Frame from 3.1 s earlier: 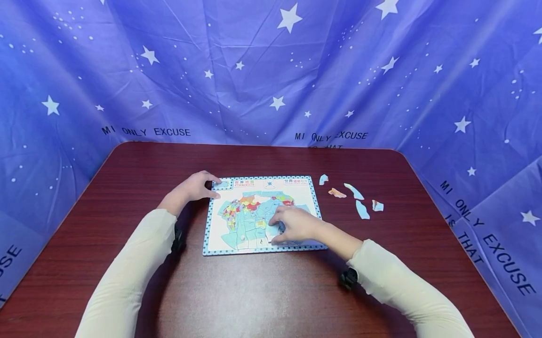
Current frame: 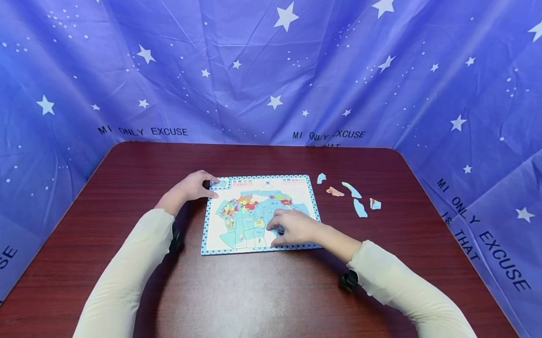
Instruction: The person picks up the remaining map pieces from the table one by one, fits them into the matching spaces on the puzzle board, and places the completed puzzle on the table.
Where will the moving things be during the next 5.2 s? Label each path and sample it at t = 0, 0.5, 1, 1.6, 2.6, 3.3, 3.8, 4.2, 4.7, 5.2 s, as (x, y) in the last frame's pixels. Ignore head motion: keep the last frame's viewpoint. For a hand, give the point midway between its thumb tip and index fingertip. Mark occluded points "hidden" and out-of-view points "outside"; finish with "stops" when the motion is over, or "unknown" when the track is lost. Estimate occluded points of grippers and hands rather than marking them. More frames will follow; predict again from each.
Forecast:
right hand: (272, 240) (273, 241) (272, 240) (271, 240) (272, 241) (277, 234) (296, 212) (307, 206) (317, 202) (330, 196)

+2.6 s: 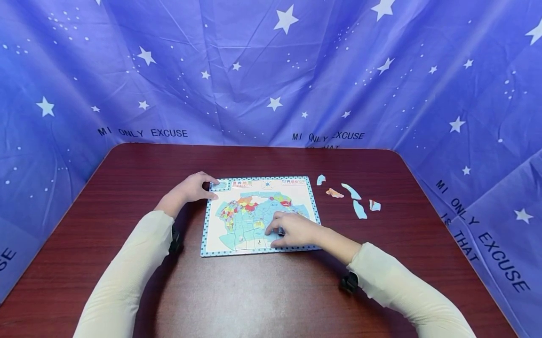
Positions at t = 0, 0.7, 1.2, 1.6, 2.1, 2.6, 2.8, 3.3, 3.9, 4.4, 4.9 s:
right hand: (272, 243) (277, 235) (296, 214) (307, 208) (317, 203) (330, 197) (333, 196) (338, 194) stops

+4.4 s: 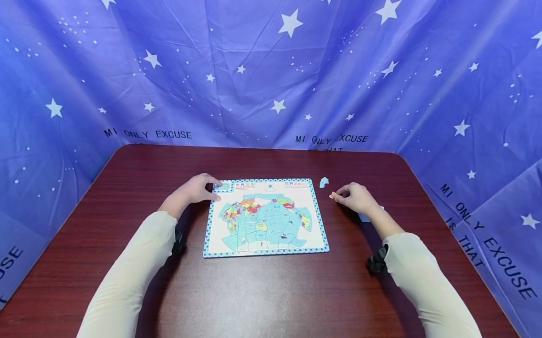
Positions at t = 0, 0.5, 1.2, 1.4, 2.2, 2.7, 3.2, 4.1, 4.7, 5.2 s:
orange map puzzle piece: (338, 196) (337, 197) (334, 196) (332, 196) (324, 194) (320, 195) (317, 196) (308, 195) (304, 194) (302, 195)
right hand: (341, 197) (341, 197) (338, 197) (336, 196) (328, 196) (322, 197) (319, 197) (311, 197) (306, 196) (303, 197)

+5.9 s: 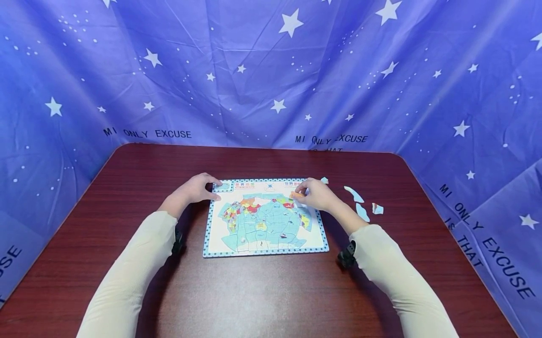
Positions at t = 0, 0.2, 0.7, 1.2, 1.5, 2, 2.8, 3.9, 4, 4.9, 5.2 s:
orange map puzzle piece: (298, 195) (297, 195) (292, 197) (288, 197) (284, 198) (280, 199) (275, 198) (263, 199) stops
right hand: (298, 197) (297, 197) (293, 198) (288, 198) (284, 198) (281, 200) (275, 199) (264, 200) stops

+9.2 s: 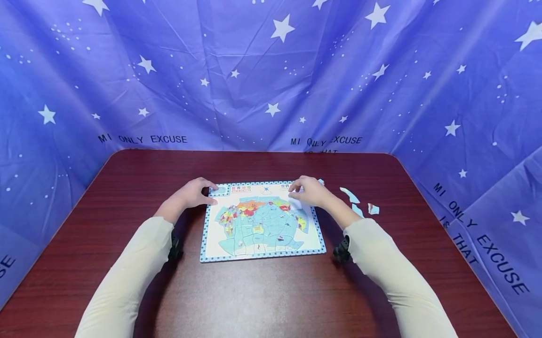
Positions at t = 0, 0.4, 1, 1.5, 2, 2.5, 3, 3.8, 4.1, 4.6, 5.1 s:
right hand: (293, 195) (311, 194) (340, 195) (361, 200) (376, 206) (380, 210) (379, 211) (378, 210) (380, 207) stops

